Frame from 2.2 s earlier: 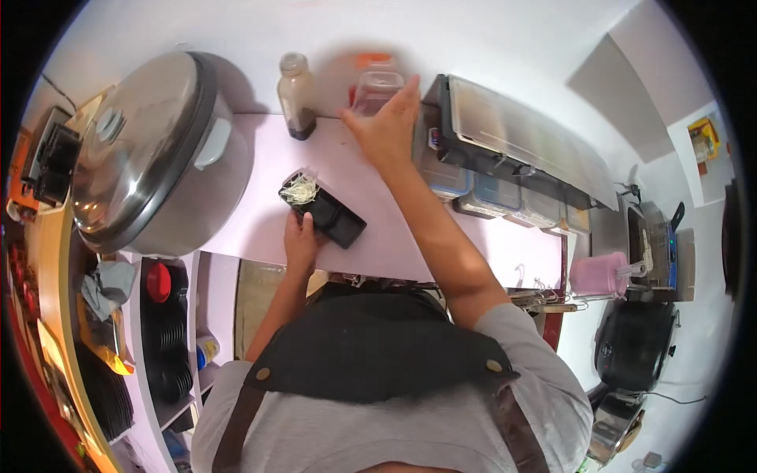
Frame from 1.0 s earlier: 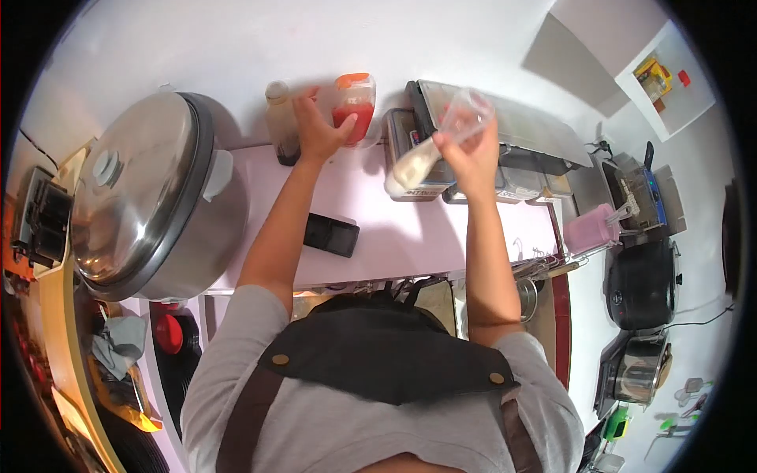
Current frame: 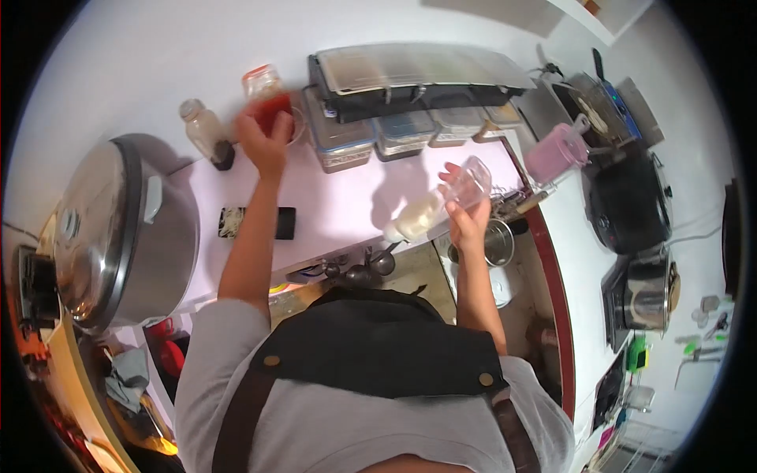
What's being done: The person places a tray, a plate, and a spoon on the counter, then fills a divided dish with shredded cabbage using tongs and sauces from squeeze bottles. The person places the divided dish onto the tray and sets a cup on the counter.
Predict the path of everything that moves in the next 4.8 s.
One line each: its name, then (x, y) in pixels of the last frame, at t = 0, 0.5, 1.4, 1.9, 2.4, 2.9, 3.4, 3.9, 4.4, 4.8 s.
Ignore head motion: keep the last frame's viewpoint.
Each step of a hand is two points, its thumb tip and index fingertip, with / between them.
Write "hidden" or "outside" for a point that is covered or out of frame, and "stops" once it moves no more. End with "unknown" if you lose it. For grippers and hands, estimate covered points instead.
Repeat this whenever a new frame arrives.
mayonnaise squeeze bottle: (441, 201) (462, 227) (389, 261) (372, 240) (413, 243) (419, 213) (292, 161) (221, 173) (211, 172) (223, 178)
left hand: (299, 120)/(273, 99) (453, 275)/(450, 214) (395, 316)/(370, 250) (323, 274)/(310, 248) (347, 272)/(347, 261) (343, 232)/(335, 219) (306, 221)/(277, 137) (235, 204)/(230, 164) (224, 202)/(223, 166) (228, 196)/(225, 162)
right hand: (447, 204)/(468, 162) (449, 266)/(460, 197) (393, 283)/(377, 236) (347, 252)/(371, 211) (385, 252)/(412, 214) (373, 219)/(429, 184) (276, 211)/(284, 136) (229, 214)/(232, 165) (215, 219)/(226, 165) (219, 221)/(229, 173)

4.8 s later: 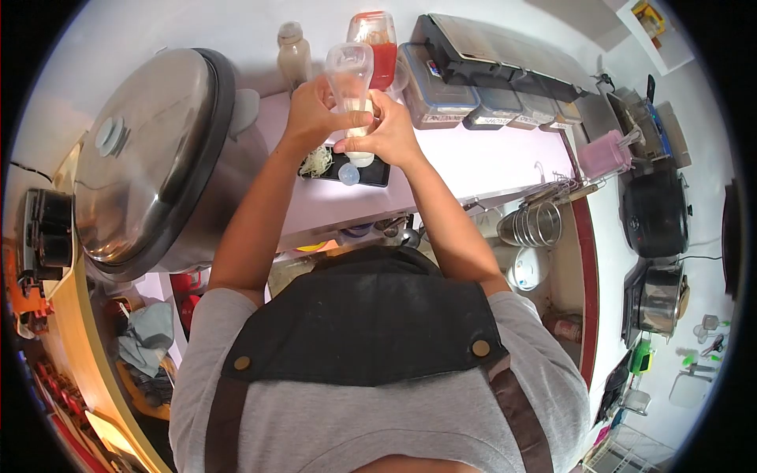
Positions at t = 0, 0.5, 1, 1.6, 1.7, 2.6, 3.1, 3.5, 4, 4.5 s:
mayonnaise squeeze bottle: (354, 102) (361, 93) (365, 86) (374, 84) (370, 89) (343, 103) (341, 111) (343, 110) (342, 107) (350, 99)
left hand: (371, 118)/(358, 85) (374, 107)/(368, 80) (348, 113)/(363, 67) (368, 101)/(371, 69) (375, 100)/(370, 75) (383, 98)/(351, 77) (379, 108)/(344, 84) (379, 107)/(344, 81) (375, 107)/(343, 84) (380, 101)/(347, 76)
right hand: (337, 148)/(351, 101) (342, 129)/(356, 81) (346, 128)/(373, 68) (354, 133)/(378, 67) (356, 122)/(372, 73) (328, 146)/(343, 118) (330, 150)/(345, 126) (333, 142)/(343, 126) (330, 137)/(344, 120) (337, 129)/(351, 116)

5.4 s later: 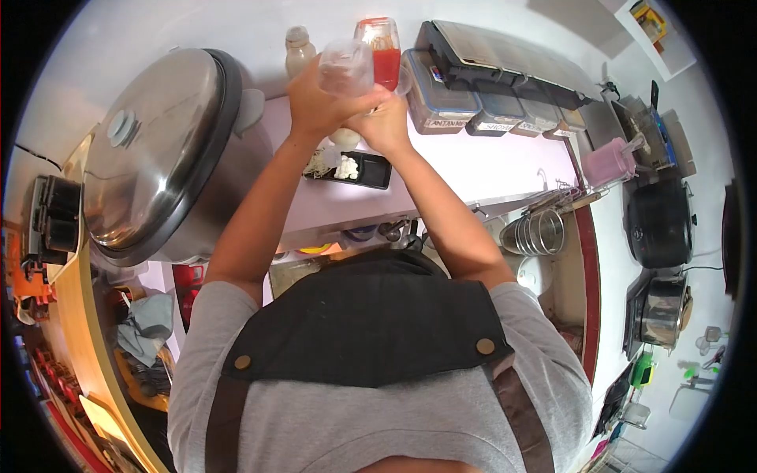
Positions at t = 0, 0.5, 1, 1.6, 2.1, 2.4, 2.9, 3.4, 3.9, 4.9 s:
mayonnaise squeeze bottle: (345, 90) (400, 56) (394, 34) (389, 51) (386, 52) (355, 61) stops
ketchup squeeze bottle: (380, 56) (380, 56) (380, 56) (366, 28) outside (327, 5) (341, 62) (381, 62) (419, 114) (346, 110)
left hand: (381, 95)/(350, 59) (272, 100)/(313, 86) (330, 45)/(334, 39) (371, 36)/(362, 32) outside (296, 24)/(294, 21) (323, 73)/(307, 69) (366, 68)/(348, 56) (390, 82)/(391, 89) (303, 92)/(283, 95)
right hand: (336, 120)/(352, 106) (354, 81)/(380, 61) (382, 26)/(401, 22) (373, 76)/(398, 65) (374, 82)/(411, 51) (394, 63)/(423, 45) (375, 93)/(385, 71) (368, 125)/(399, 65) (453, 169)/(444, 151) (406, 89)/(378, 90)

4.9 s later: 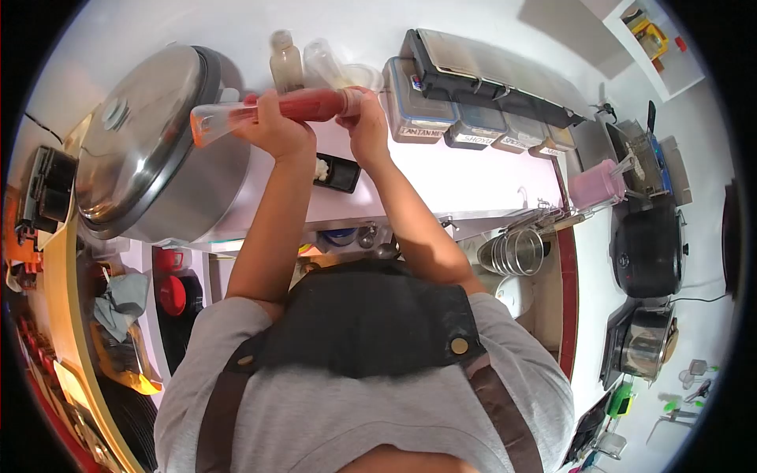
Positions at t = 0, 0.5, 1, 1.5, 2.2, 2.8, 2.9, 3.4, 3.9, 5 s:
ketchup squeeze bottle: (284, 110) (289, 114) (313, 100) (344, 124) (335, 116) (340, 123) (340, 123) (342, 123) (344, 123) (351, 125)
left hand: (264, 93)/(250, 95) (333, 109)/(269, 78) (330, 127)/(321, 60) (356, 159)/(356, 104) (372, 122)/(352, 98) (377, 126)/(354, 100) (377, 127)/(354, 100) (376, 122)/(350, 96) (376, 123)/(352, 104) (383, 121)/(357, 94)
right hand: (369, 93)/(343, 94) (352, 87)/(347, 85) (374, 123)/(373, 110) (338, 157)/(353, 120) (333, 151)/(343, 123) (338, 152)/(350, 139) (339, 152)/(350, 140) (338, 148)/(352, 135) (339, 147)/(353, 138) (345, 142)/(359, 136)

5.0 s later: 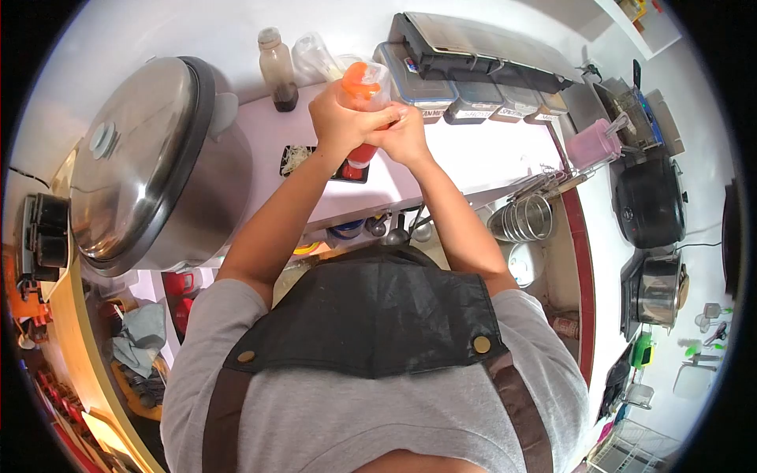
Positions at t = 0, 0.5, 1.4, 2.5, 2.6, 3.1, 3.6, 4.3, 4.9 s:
black divided dish: (326, 164) (326, 164) (326, 164) (326, 164) (326, 164) (320, 168) (360, 228) outside outside
ketchup squeeze bottle: (363, 114) (366, 103) (384, 38) (361, 52) stops
left hand: (396, 106)/(363, 82) (399, 105)/(369, 71) (312, 65)/(366, 91) (321, 83)/(306, 73) (305, 124)/(302, 120) (296, 296)/(294, 291) (298, 411)/(294, 406) outside outside
right hand: (357, 132)/(370, 124) (359, 126)/(372, 114) (360, 71)/(385, 33) (374, 88)/(379, 76) (360, 123)/(366, 108) (330, 184)/(327, 159) (370, 246)/(371, 213) outside outside

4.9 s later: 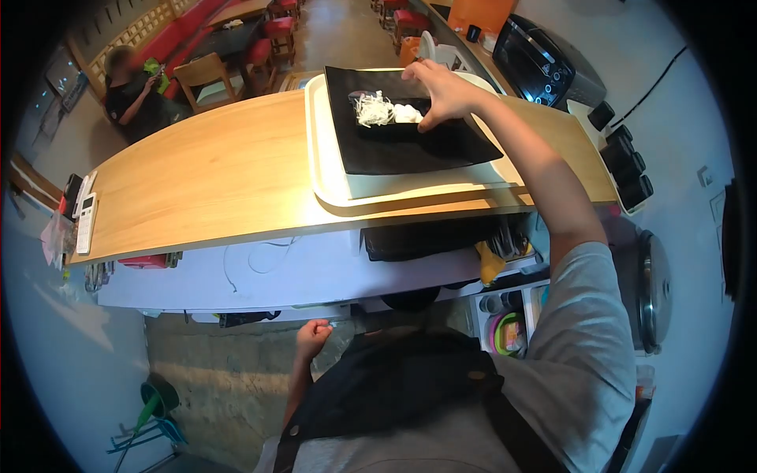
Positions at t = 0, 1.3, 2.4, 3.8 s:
black divided dish: (402, 115) (396, 103) (516, 167) hidden
left hand: (330, 329)/(326, 324) (332, 332)/(329, 329) (566, 363)/(566, 357) (523, 268)/(523, 262)
right hand: (424, 123)/(409, 77) (432, 108)/(422, 57) (458, 462)/(454, 462) (493, 436)/(489, 436)

